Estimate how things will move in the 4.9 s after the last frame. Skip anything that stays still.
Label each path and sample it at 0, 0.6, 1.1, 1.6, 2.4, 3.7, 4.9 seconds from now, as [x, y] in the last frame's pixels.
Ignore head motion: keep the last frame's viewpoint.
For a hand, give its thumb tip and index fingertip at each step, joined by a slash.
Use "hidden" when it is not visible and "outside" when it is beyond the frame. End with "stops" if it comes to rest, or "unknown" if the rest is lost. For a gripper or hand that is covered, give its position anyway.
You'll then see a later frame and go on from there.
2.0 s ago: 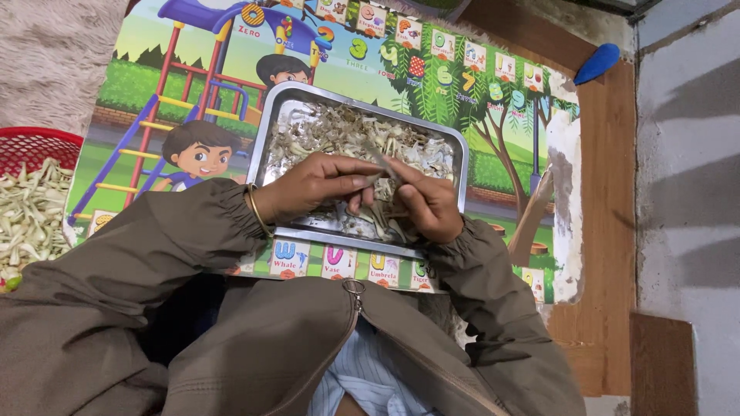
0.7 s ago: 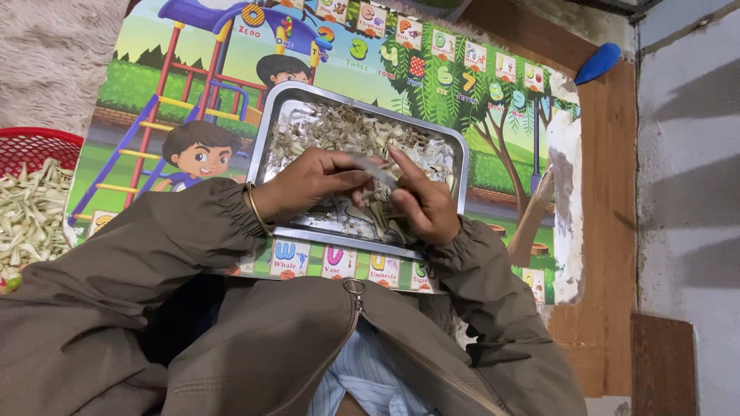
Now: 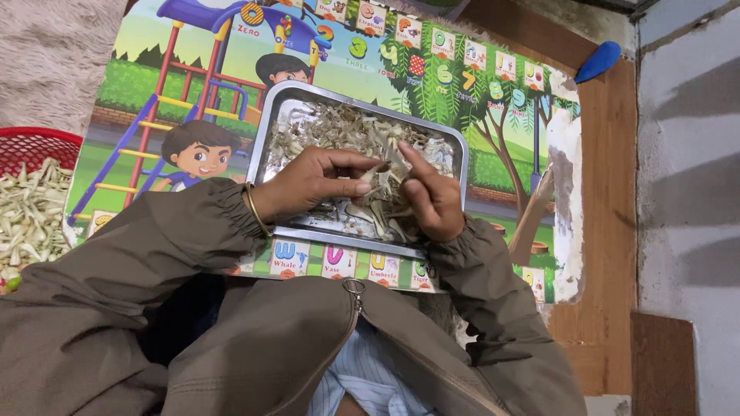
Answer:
small knife: [398, 165] [379, 172] [385, 162] [367, 173] [377, 171] [374, 169] [232, 220]
small pale scallion bulb: [370, 174] [365, 175] [368, 174] hidden hidden [363, 180] [221, 208]
left hand: [366, 189]/[381, 166] [369, 185]/[378, 166] [367, 186]/[381, 160] [363, 184]/[377, 153] [359, 175]/[375, 155] [368, 194]/[380, 170] [213, 225]/[218, 218]
right hand: [411, 185]/[404, 150] [395, 192]/[389, 154] [403, 186]/[394, 153] [383, 190]/[380, 144] [400, 190]/[397, 148] [395, 191]/[384, 161] [280, 264]/[243, 216]

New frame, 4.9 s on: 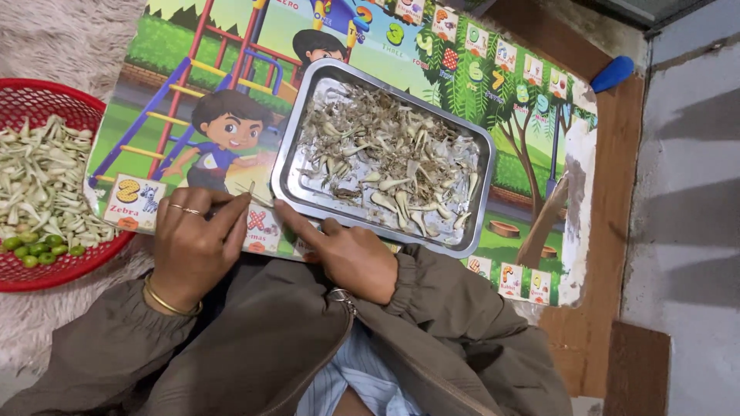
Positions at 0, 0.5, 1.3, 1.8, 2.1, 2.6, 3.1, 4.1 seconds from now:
small knife: [266, 203] [254, 191] [272, 204] [268, 198] [263, 206] [389, 175] [404, 165] [427, 148]
small pale scallion bulb: [251, 190] [258, 190] [259, 196] [186, 161] hidden hidden hidden hidden
left hand: [241, 206]/[248, 200] [240, 204]/[252, 201] [248, 205]/[250, 211] [160, 163]/[165, 151] unknown
right hand: [309, 252]/[279, 200] [301, 240]/[273, 198] [319, 253]/[288, 207] [309, 259]/[285, 207] [326, 249]/[287, 221] [417, 221]/[403, 192] [501, 162]/[493, 127] [438, 179]/[443, 155]

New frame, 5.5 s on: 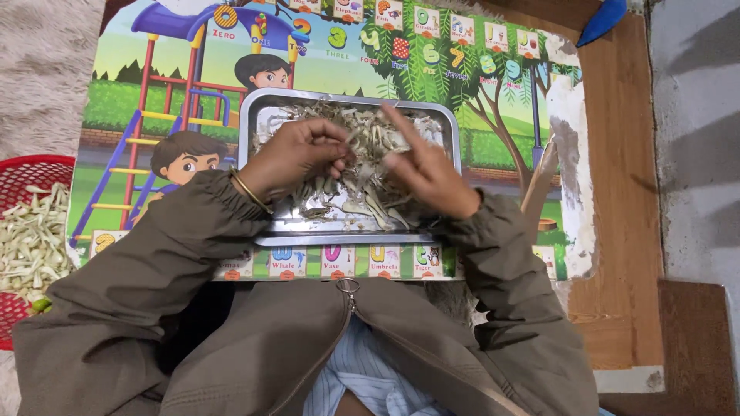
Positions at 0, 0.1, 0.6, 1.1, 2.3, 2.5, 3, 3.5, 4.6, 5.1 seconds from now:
small knife: [345, 151] [343, 151] [356, 125] [396, 122] [349, 156] [371, 137] [347, 161] [347, 159] [362, 152] [356, 153]
small pale scallion bulb: [353, 143] [357, 144] [357, 146] [354, 142] [359, 146] [357, 148] hidden hidden [357, 169] [359, 170]
left hand: [345, 151]/[351, 142] [344, 159]/[353, 147] [345, 160]/[359, 151] [340, 155]/[359, 143] [344, 165]/[362, 152] [346, 165]/[362, 152] [347, 166]/[356, 151] [346, 165]/[347, 148] [351, 176]/[369, 159] [343, 172]/[370, 159]
right hand: [382, 170]/[382, 120] [376, 173]/[370, 120] [393, 156]/[373, 131] [400, 157]/[393, 108] [380, 178]/[369, 132] [388, 168]/[371, 128] [376, 182]/[368, 134] [374, 181]/[361, 144] [390, 177]/[368, 144] [386, 178]/[364, 143]

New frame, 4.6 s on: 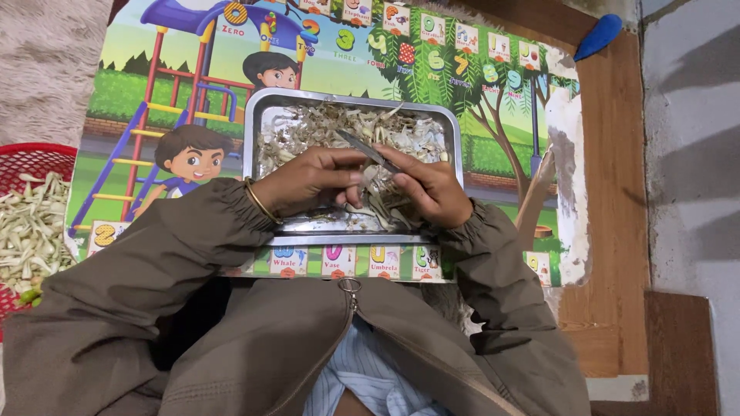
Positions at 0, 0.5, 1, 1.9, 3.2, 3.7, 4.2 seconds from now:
small pale scallion bulb: [365, 170] [367, 171] [369, 172] [370, 170] [370, 155] [368, 162] hidden
right hand: [398, 179]/[379, 146] [395, 180]/[375, 144] [390, 180]/[376, 144] [398, 176]/[378, 150] [398, 180]/[382, 142] [397, 174]/[378, 142] [393, 176]/[387, 131]

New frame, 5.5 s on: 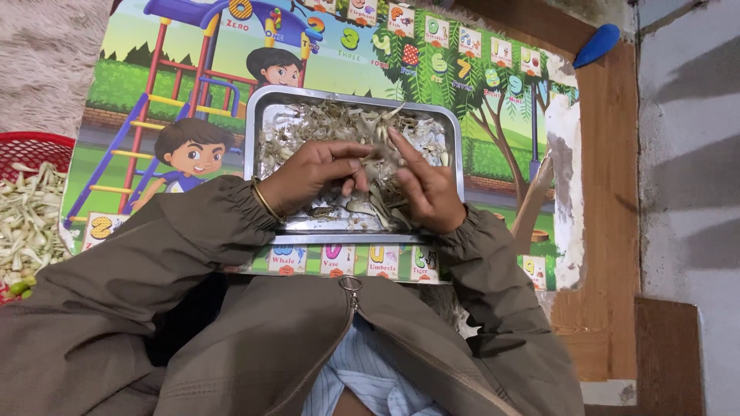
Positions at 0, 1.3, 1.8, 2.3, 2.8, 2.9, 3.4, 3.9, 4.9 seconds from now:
small knife: [384, 154] [375, 136] [382, 135] [389, 112] [373, 139] [366, 159] [363, 156] [368, 144] hidden
small pale scallion bulb: hidden [376, 162] [376, 158] [370, 152] stops
right hand: [401, 174]/[392, 135] [402, 170]/[385, 138] [404, 172]/[390, 137] [412, 160]/[405, 128] [403, 178]/[385, 142] [397, 181]/[385, 141] [392, 180]/[381, 136] [393, 175]/[378, 137] [411, 166]/[404, 127]

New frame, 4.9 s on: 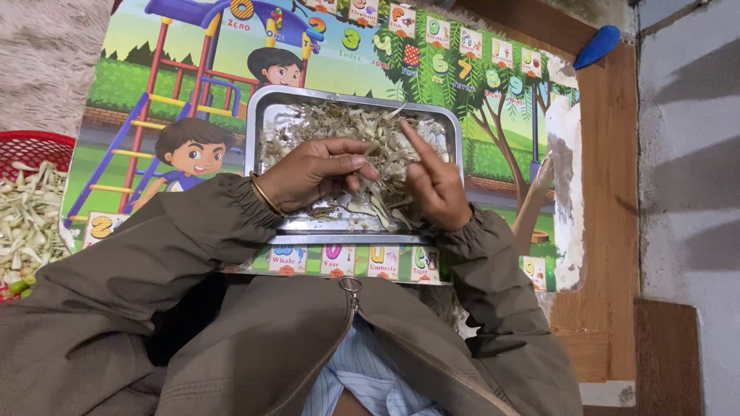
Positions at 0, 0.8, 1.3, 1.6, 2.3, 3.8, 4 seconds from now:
small knife: hidden [378, 151] [380, 148] [364, 156] stops
small pale scallion bulb: [370, 150] [373, 162] [372, 163] [370, 171] stops
left hand: [361, 161]/[373, 150] [364, 166]/[373, 158] [364, 168]/[374, 162] [365, 166]/[371, 166] [366, 167]/[376, 161] [368, 170]/[377, 170] [366, 170]/[378, 171]
right hand: [412, 167]/[405, 127] [399, 180]/[380, 149] [407, 174]/[381, 154] [395, 183]/[380, 150] [391, 179]/[372, 147] [389, 182]/[375, 146] [391, 180]/[374, 153]

